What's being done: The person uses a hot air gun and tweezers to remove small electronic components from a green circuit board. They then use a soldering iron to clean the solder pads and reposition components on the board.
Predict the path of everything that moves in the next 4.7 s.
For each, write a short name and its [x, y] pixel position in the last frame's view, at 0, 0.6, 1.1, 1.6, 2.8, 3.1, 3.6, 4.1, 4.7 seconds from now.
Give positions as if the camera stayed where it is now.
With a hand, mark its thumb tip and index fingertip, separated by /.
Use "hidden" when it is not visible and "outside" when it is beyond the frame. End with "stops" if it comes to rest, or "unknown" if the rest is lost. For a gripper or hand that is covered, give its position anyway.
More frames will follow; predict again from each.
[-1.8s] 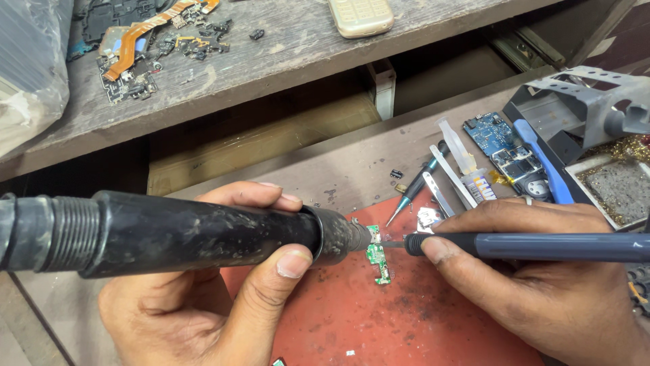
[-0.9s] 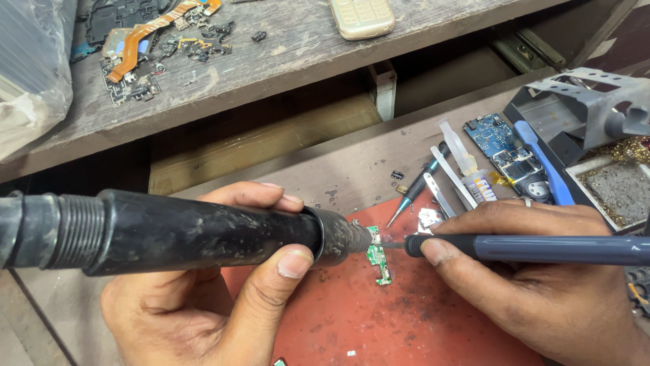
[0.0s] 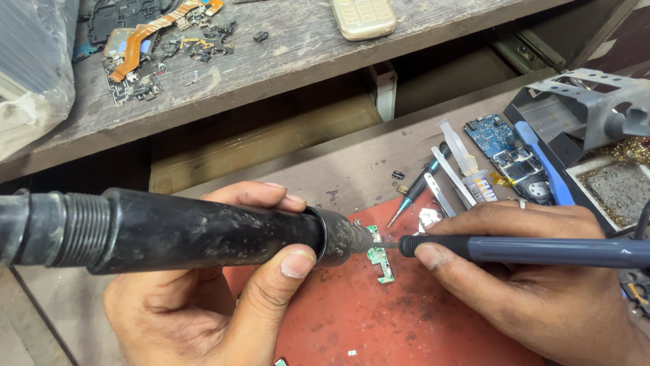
black hot air gun: [200, 234] [201, 234] [198, 228] [192, 230] [260, 239] [270, 234] [282, 234] [284, 230] [271, 221]
blue-handled soldering iron: [521, 250] [522, 254] [580, 206] outside outside outside outside outside hidden
curved metal tweezers: [442, 198] [442, 198] [442, 198] [442, 198] [442, 198] [442, 198] [442, 198] [481, 174] [462, 191]
left hand: [305, 243]/[274, 202] [305, 245]/[275, 203] [300, 237]/[269, 197] [292, 242]/[264, 207] [272, 237]/[239, 197] [278, 236]/[237, 194] [299, 246]/[250, 207] [314, 228]/[273, 194] [304, 231]/[280, 214]
right hand: [430, 255]/[436, 232] [432, 258]/[436, 235] [531, 208]/[541, 185] outside [640, 142]/outside [584, 205]/[601, 226] [445, 255]/[454, 220] [461, 190]/[462, 159] [421, 212]/[426, 186]

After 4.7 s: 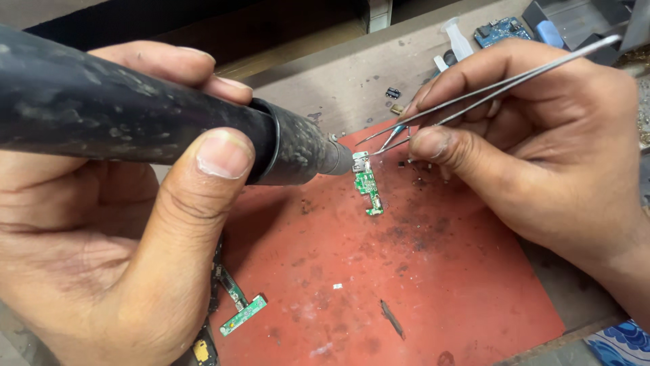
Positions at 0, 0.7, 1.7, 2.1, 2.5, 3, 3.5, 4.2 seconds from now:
black hot air gun: [168, 120] [165, 114] [153, 113] stops
curved metal tweezers: [487, 94] [471, 99] [458, 106] [458, 110] [460, 113] [463, 107] [461, 112] [470, 112]
left hand: [232, 143]/[185, 111] [234, 141]/[188, 108] [237, 144]/[187, 100] [238, 146]/[192, 105] [243, 145]/[197, 108] [242, 144]/[196, 107] [240, 145]/[194, 109] [244, 143]/[206, 113]
right hand: [421, 135]/[432, 96] [423, 127]/[433, 102] [417, 139]/[422, 114] [409, 140]/[419, 119] [413, 142]/[418, 121] [417, 143]/[425, 114] [415, 144]/[422, 119] [417, 150]/[424, 123]

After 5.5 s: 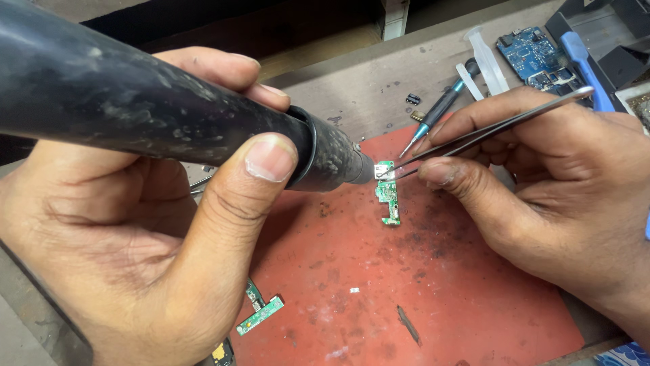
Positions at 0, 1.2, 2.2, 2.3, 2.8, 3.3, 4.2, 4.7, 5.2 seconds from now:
curved metal tweezers: [487, 131] [496, 140] [504, 134] [510, 135] [490, 142] [497, 144] [486, 139] [489, 139] [509, 112]
right hand: [433, 159]/[441, 131] [436, 161]/[446, 137] [441, 165]/[454, 135] [442, 168]/[454, 134] [431, 171]/[441, 140] [434, 171]/[445, 136] [429, 163]/[442, 136] [430, 160]/[442, 142] [450, 151]/[465, 111]

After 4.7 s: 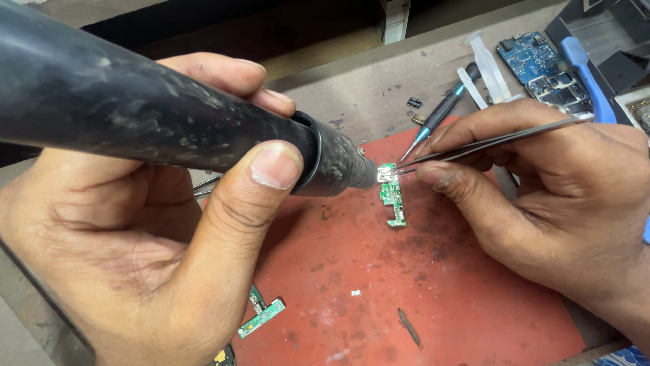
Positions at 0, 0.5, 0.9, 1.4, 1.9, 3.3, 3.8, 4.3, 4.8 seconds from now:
curved metal tweezers: [487, 142] [508, 115] [527, 124] [550, 112] [549, 98] [508, 153] [502, 155] [503, 144] [503, 142]
right hand: [429, 163]/[441, 145] [449, 154]/[463, 114] [473, 137]/[483, 116] [507, 116]/[522, 86] [499, 109]/[527, 82] [459, 169]/[454, 146] [457, 168]/[456, 150] [461, 163]/[461, 138] [460, 158]/[464, 131]

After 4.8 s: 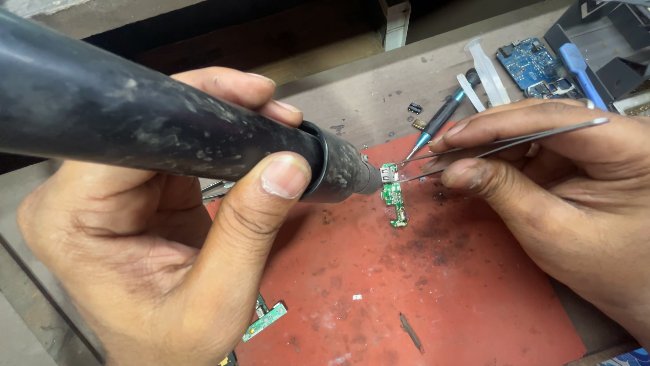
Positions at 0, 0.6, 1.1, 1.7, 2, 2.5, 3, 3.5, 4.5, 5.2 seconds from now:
black hot air gun: [193, 130] [198, 129] [198, 130] [193, 132] [193, 132] [195, 133] [194, 133] [199, 137] [189, 136] [166, 128]
curved metal tweezers: [496, 147] [526, 117] [559, 86] [507, 117] [499, 124] [537, 108] [545, 100] [561, 73] [555, 83] [554, 114]
silver micro USB connector: [387, 174] [405, 163] [456, 127] [406, 150] stops
left hand: [283, 166]/[261, 142] [281, 161]/[253, 133] [283, 160]/[256, 135] [277, 163]/[255, 138] [279, 163]/[256, 138] [280, 162]/[258, 138] [284, 162]/[257, 138] [286, 170]/[260, 142] [286, 168]/[259, 144] [250, 147]/[207, 117]
right hand: [455, 163]/[458, 138] [480, 131]/[500, 89] [539, 88]/[570, 44] [458, 132]/[476, 109] [459, 133]/[466, 116] [496, 115]/[501, 100] [541, 92]/[536, 81] [582, 80]/[584, 62] [544, 81]/[565, 49] [512, 136]/[534, 103]

